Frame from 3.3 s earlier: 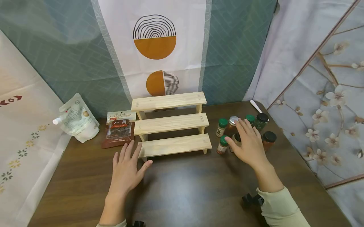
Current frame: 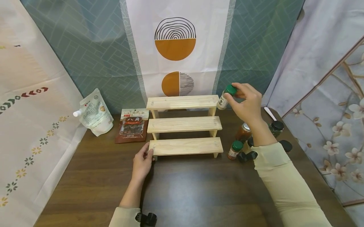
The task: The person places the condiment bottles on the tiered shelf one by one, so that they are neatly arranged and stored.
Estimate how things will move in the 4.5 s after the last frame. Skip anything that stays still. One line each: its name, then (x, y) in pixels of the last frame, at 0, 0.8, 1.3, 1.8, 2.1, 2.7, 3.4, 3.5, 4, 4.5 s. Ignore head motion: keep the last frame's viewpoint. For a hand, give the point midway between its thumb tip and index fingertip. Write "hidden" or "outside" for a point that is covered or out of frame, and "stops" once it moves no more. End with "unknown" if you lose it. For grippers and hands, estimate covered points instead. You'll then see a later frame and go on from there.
green-capped spice shaker with gray-brown powder: (226, 97) (201, 94) (186, 93) (174, 92) (168, 93) (162, 92) stops
right hand: (227, 89) (201, 87) (184, 85) (172, 84) (165, 85) (159, 86) (175, 89) (180, 91) (202, 99) (217, 107)

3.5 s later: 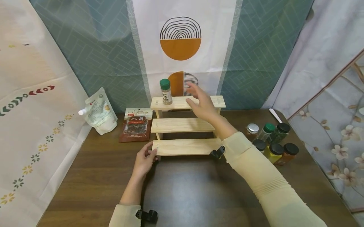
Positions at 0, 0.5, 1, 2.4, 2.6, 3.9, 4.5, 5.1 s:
silver-capped jar of orange-brown spice: (251, 131) (251, 131) hidden (249, 133) (250, 132) (248, 129) (246, 119) (241, 106)
right hand: (185, 91) (206, 99) (222, 108) (251, 124) (251, 126) (248, 123) (247, 112) (242, 98)

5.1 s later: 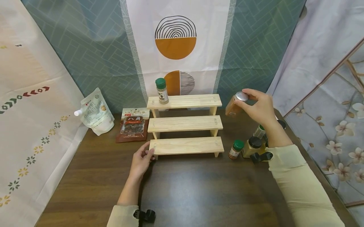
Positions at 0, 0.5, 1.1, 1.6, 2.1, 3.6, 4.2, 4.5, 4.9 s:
silver-capped jar of orange-brown spice: (236, 104) (230, 93) (211, 90) (197, 91) (187, 91) stops
right hand: (238, 97) (231, 85) (210, 82) (194, 81) (183, 82) (207, 83) (225, 93) (236, 99) (246, 101)

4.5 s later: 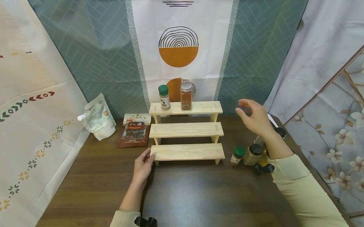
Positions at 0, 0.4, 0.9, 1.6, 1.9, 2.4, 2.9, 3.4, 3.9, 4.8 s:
green-capped spice shaker with off-white powder: (259, 139) (259, 139) (259, 139) (263, 136) (264, 136) (259, 136) (254, 136) (250, 123) (244, 114) (225, 97)
right hand: (236, 105) (247, 107) (255, 113) (260, 131) (262, 131) (257, 132) (252, 131) (249, 117) (244, 106) (224, 88)

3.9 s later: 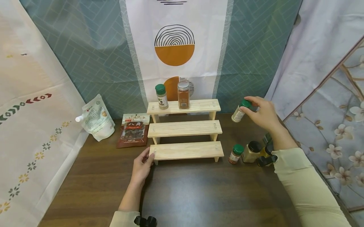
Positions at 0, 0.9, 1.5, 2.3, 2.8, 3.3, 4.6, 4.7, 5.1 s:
green-capped spice shaker with off-white powder: (241, 112) (222, 95) (209, 94) stops
right hand: (241, 103) (221, 86) (207, 86) (208, 83) (225, 90) (240, 104) (273, 123) (274, 125) (274, 127)

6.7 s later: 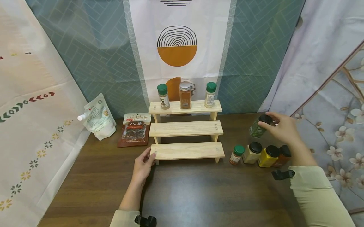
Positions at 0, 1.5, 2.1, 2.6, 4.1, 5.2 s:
black-capped jar of green herbs: (260, 126) (218, 119) (199, 120) (187, 120) (164, 119) (165, 119)
right hand: (261, 118) (217, 110) (196, 111) (182, 111) (160, 112) (199, 123)

